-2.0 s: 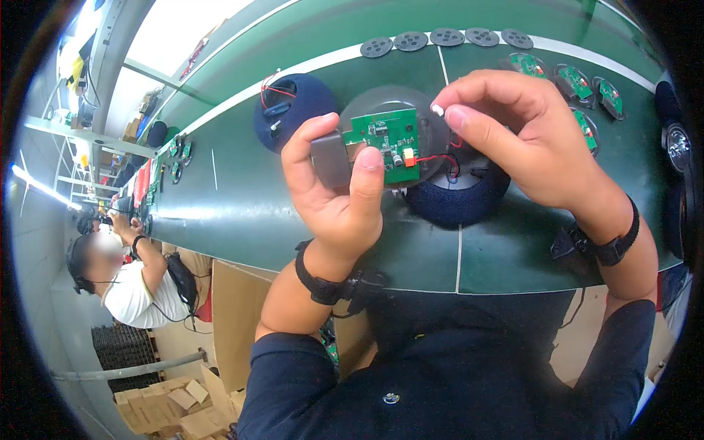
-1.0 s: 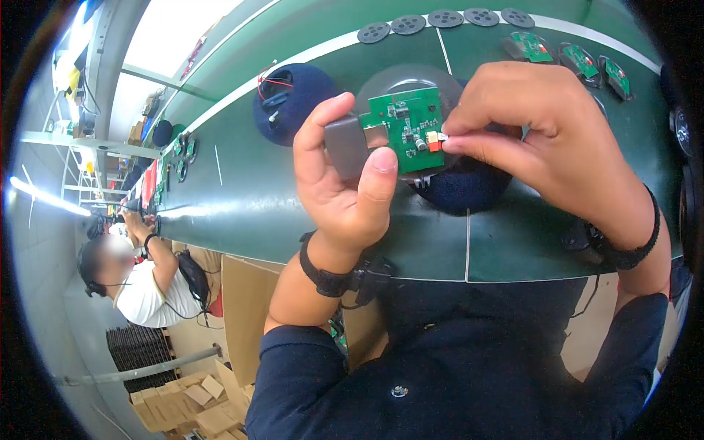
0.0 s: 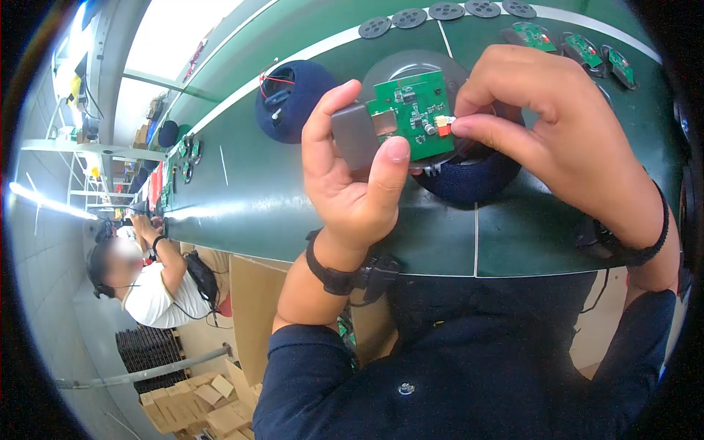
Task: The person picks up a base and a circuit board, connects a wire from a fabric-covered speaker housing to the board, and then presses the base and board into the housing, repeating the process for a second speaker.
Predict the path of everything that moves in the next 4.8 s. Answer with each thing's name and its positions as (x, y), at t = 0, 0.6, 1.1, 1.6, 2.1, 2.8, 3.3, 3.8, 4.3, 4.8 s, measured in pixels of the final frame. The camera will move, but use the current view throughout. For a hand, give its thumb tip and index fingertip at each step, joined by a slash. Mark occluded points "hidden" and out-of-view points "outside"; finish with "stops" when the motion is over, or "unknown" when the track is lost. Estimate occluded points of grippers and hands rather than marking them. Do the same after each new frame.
round gray base with green circuit board: (407, 112) (421, 111) (420, 105) (413, 104) (404, 109) (393, 97) (460, 116) (468, 112) outside outside
navy fabric speaker housing: (470, 167) (470, 167) (470, 167) (470, 167) (470, 167) (470, 167) (470, 167) (443, 151) outside outside
left hand: (402, 142)/(339, 79) (403, 141)/(330, 67) (404, 138)/(333, 66) (406, 131)/(345, 66) (387, 122)/(349, 69) (360, 115)/(339, 70) (411, 142)/(409, 88) (352, 82)/(388, 59) (390, 81)/(369, 53) (426, 100)/(397, 57)
right hand: (474, 132)/(480, 117) (467, 133)/(472, 119) (464, 123)/(469, 115) (473, 119)/(480, 114) (475, 77)/(447, 46) (466, 93)/(426, 27) (492, 164)/(451, 82) (459, 196)/(429, 85) outside outside

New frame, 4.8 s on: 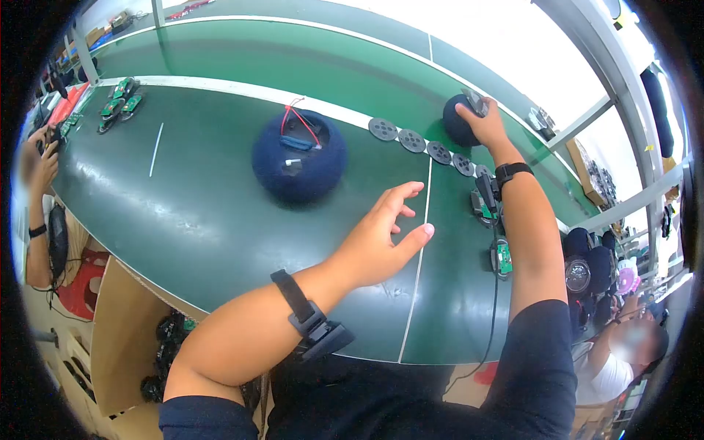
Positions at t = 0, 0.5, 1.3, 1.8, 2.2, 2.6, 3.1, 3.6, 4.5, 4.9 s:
round gray base with green circuit board: (474, 103) (501, 103) (504, 121) stops
navy fabric speaker housing: (463, 120) (470, 122) (492, 135) stops
navy fabric speaker housing: (299, 155) (299, 155) (299, 155) (299, 155) (299, 155) (295, 145) (397, 238) (442, 270) stops
round gray base with green circuit board: (502, 258) (502, 258) (502, 258) (502, 258) (502, 258) (498, 260) (505, 271) (503, 245) (422, 192) (422, 203)
small gray perforated disc: (383, 129) (383, 129) (383, 128) (408, 122) stops
left hand: (425, 231)/(417, 186) (429, 235)/(424, 193) (430, 239)/(427, 203) (425, 232)/(425, 202) (358, 180)/(340, 127) (312, 176)/(300, 141) (395, 274)/(401, 246) (495, 257)/(500, 223) (408, 162)/(421, 157) (416, 173)/(426, 172)
right hand: (461, 105)/(484, 101) (510, 96)/(497, 104) (390, 158)/(397, 149) (413, 150)/(421, 122) (521, 248)/(527, 237) (499, 285)/(515, 256) (510, 304)/(534, 272) (516, 289)/(573, 254) (479, 274)/(487, 231) (484, 265)/(495, 220)

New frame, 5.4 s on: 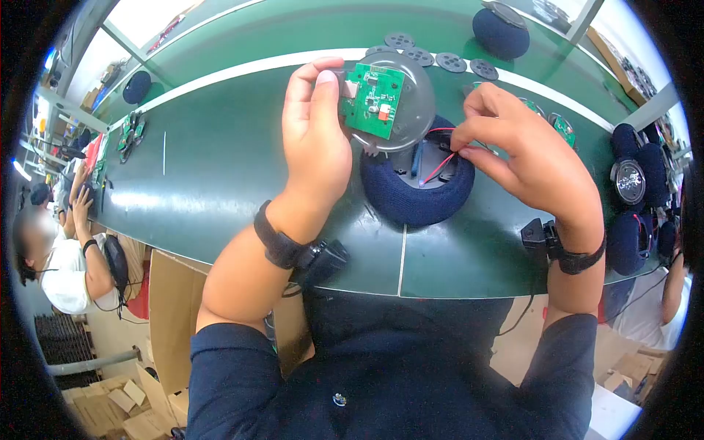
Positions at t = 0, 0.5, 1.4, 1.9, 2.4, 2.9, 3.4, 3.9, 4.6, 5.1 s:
round gray base with green circuit board: (380, 101) (375, 89) (387, 100) (390, 105) (392, 109) (390, 106) (399, 113) (393, 107) stops
left hand: (326, 75)/(339, 63) (319, 72)/(326, 59) (344, 91)/(334, 62) (358, 102)/(341, 70) (362, 100)/(345, 67) (361, 96)/(343, 62) (380, 105)/(358, 68) (368, 98)/(346, 68) (358, 108)/(334, 74) (353, 99)/(332, 69)
right hand: (473, 156)/(465, 143) (455, 162)/(446, 146) (437, 144)/(429, 142) (443, 134)/(447, 128) (438, 137)/(444, 132) (436, 138)/(438, 132) (437, 143)/(437, 142) (455, 135)/(459, 121) (472, 145)/(467, 129) (475, 99)/(448, 99)

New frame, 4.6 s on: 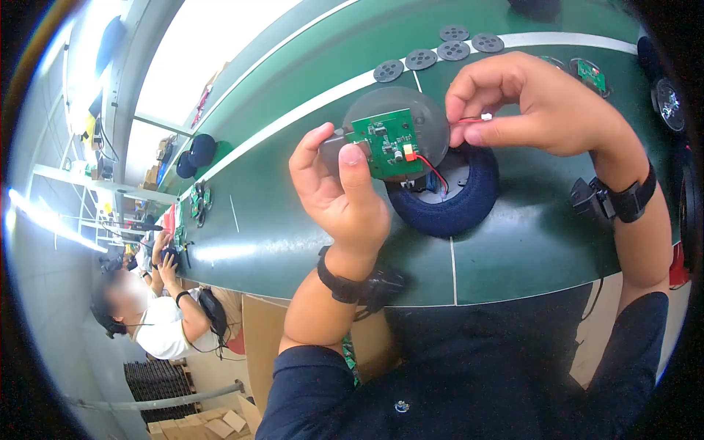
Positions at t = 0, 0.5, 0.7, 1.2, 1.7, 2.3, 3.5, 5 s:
round gray base with green circuit board: (388, 141) (385, 135) (385, 135) (396, 138) (406, 145) (412, 142) (395, 133) (381, 158)
left hand: (350, 149)/(323, 126) (345, 142)/(320, 122) (347, 142)/(323, 119) (367, 143)/(339, 119) (374, 144)/(346, 110) (379, 144)/(354, 104) (367, 137)/(343, 106) (370, 169)/(370, 118)
right hand: (468, 143)/(461, 127) (458, 92)/(438, 101) (465, 103)/(446, 106) (453, 154)/(453, 142) (455, 161)/(465, 159) (459, 147)/(468, 142) (447, 120)/(454, 121) (476, 148)/(418, 137)

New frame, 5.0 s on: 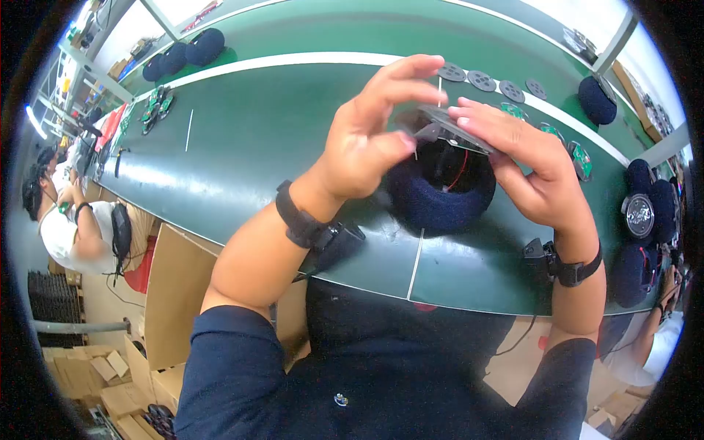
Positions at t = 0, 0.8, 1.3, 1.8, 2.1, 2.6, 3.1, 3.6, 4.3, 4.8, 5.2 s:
navy fabric speaker housing: (440, 184) (410, 154) (467, 40) (478, 39) (500, 35) stops
round gray base with green circuit board: (449, 129) (355, 127) (465, 13) (481, 18) (499, 15) stops
round gray base with green circuit board: (512, 113) (512, 113) (512, 113) (512, 113) (512, 120) (442, 152) (442, 154) (442, 154) (442, 154) (442, 154) (437, 147)
small gray perforated disc: (536, 88) (536, 88) (536, 88) (536, 88) (536, 88) (536, 88) (558, 100) (563, 100) (583, 112) stops
small gray perforated disc: (451, 73) (451, 73) (451, 73) (451, 73) (451, 73) (451, 73) (451, 73) (451, 73) (407, 61) (429, 43) (429, 43)
left hand: (412, 135)/(435, 92) (343, 63)/(360, 61) (359, 66)/(374, 70) (373, 70)/(381, 74) (377, 70)/(384, 74) (416, 110)/(410, 105) (419, 115)/(412, 111) (419, 115)/(411, 111) (419, 116)/(412, 111) (421, 115)/(413, 115) (429, 159)/(423, 126)
right hand: (500, 165)/(467, 131) (422, 190)/(448, 116) (451, 37)/(486, 16) (490, 55)/(506, 35) (510, 142)/(514, 119) (468, 166)/(467, 129) (557, 105)/(571, 105) (560, 97)/(572, 92) (408, 96)/(421, 89) (429, 105)/(436, 95) (543, 143)/(567, 119)

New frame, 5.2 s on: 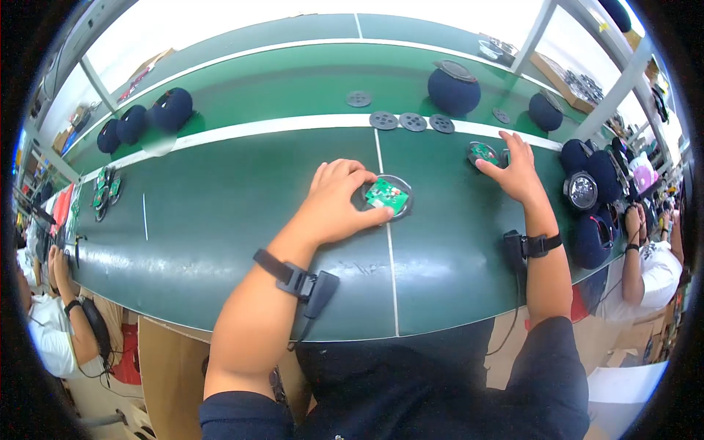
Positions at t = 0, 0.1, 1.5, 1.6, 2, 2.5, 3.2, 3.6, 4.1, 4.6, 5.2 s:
round gray base with green circuit board: (385, 197) (386, 197) (373, 172) (377, 177) (399, 182) (423, 181) (441, 163) stops
navy fabric speaker housing: (172, 110) (172, 110) (172, 110) (172, 110) (172, 110) (172, 110) (172, 110) (172, 110) (172, 110) (203, 99) (238, 99)
left hand: (382, 212)/(370, 182) (383, 222)/(373, 181) (376, 201)/(352, 170) (375, 200)/(352, 175) (387, 211)/(378, 179) (399, 234)/(400, 193) (396, 231)/(399, 200) (390, 219)/(391, 186) (256, 124)/(228, 106) (219, 111)/(187, 93) (240, 120)/(221, 103)
right hand: (478, 165)/(496, 136) (482, 168)/(502, 137) (500, 173)/(497, 143) (504, 172)/(496, 146) (489, 167)/(481, 147) (452, 214)/(443, 188) (459, 191)/(464, 167) (458, 184)/(462, 160) (444, 196)/(438, 195) (437, 204)/(431, 198) (437, 201)/(430, 195)

